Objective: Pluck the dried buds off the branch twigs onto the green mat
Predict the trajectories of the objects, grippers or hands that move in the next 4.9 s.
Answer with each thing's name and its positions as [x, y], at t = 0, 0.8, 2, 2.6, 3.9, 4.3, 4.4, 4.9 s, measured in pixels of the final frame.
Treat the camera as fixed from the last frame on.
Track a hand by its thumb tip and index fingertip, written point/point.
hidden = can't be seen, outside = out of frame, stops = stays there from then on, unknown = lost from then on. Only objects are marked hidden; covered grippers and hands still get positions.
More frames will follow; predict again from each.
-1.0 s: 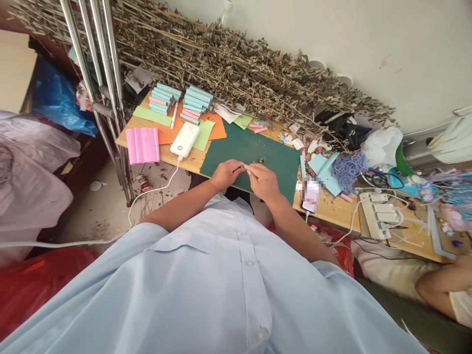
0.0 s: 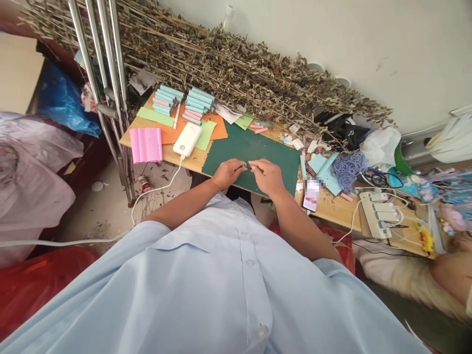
light blue paper tube: [244, 166] [241, 167] [234, 161] [234, 163] [234, 165] [235, 168] stops
left hand: [246, 168]/[247, 168] [245, 168]/[245, 167] [236, 148]/[234, 150] [239, 150]/[236, 148] [237, 154]/[235, 154] [237, 157]/[237, 157] stops
right hand: [253, 167]/[245, 165] [250, 170]/[243, 163] [268, 184]/[265, 181] [268, 181]/[267, 179] unknown

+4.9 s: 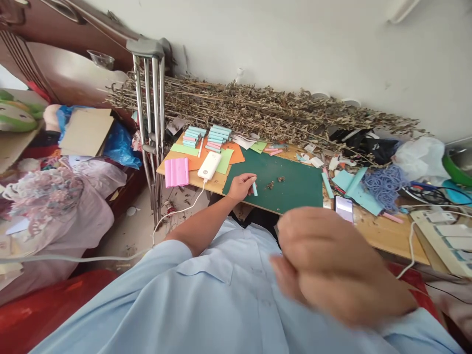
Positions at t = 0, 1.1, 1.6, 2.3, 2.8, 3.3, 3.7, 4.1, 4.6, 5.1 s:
light blue paper tube: [254, 188] [275, 201] [274, 204] [274, 206] [275, 207] [275, 210] [275, 210] [277, 212] [272, 215] [276, 210]
left hand: [255, 177]/[256, 177] [283, 191]/[279, 184] [283, 195]/[279, 189] [282, 211]/[273, 206] [282, 211]/[275, 207] [282, 213]/[277, 208] [284, 212]/[278, 208] [286, 212]/[281, 209] [283, 203]/[277, 208] [282, 213]/[279, 211]
right hand: [261, 244]/[291, 259] [268, 216]/[286, 185] [269, 215]/[286, 187] [267, 218]/[282, 193] [267, 219]/[284, 196] [265, 223]/[288, 195] [266, 225]/[288, 194] [268, 225]/[289, 196] [264, 226]/[285, 200] [266, 226]/[285, 196]

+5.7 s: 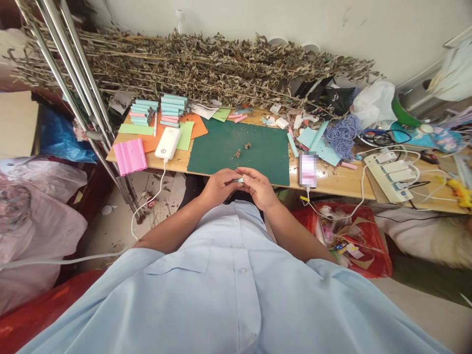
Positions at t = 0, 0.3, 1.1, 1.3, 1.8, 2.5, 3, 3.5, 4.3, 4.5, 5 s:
light blue paper tube: [239, 181] [240, 180] [239, 184] [237, 186] [238, 187] [238, 187] [217, 162] [124, 96] [135, 107] [135, 109] [137, 113]
left hand: [244, 183]/[245, 181] [243, 183]/[245, 181] [243, 185]/[245, 186] [243, 186]/[244, 185] [242, 187]/[244, 186] [241, 186]/[244, 185] [220, 164]/[220, 160] [128, 103]/[127, 97] [136, 114]/[141, 112] [130, 109]/[135, 106] [134, 120]/[135, 116]
right hand: [243, 176]/[238, 169] [244, 178]/[238, 169] [239, 185]/[238, 168] [239, 185]/[238, 168] [239, 186]/[239, 170] [239, 186]/[240, 168] [256, 170]/[262, 158] [257, 171]/[259, 163] stops

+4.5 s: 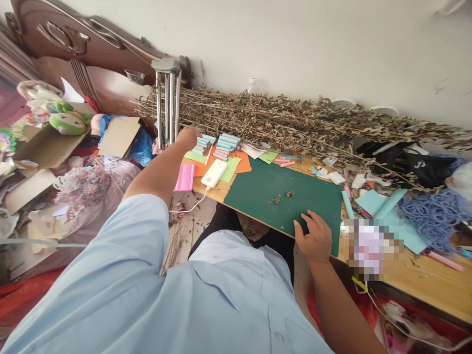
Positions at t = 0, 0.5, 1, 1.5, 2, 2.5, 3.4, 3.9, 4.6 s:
left hand: [196, 139]/[200, 137] [196, 148]/[198, 145] [195, 157]/[194, 153] [203, 160]/[192, 149] [205, 151]/[193, 142] [205, 158]/[190, 145] [205, 148]/[191, 135] [196, 147]/[185, 137] [203, 159]/[191, 150]

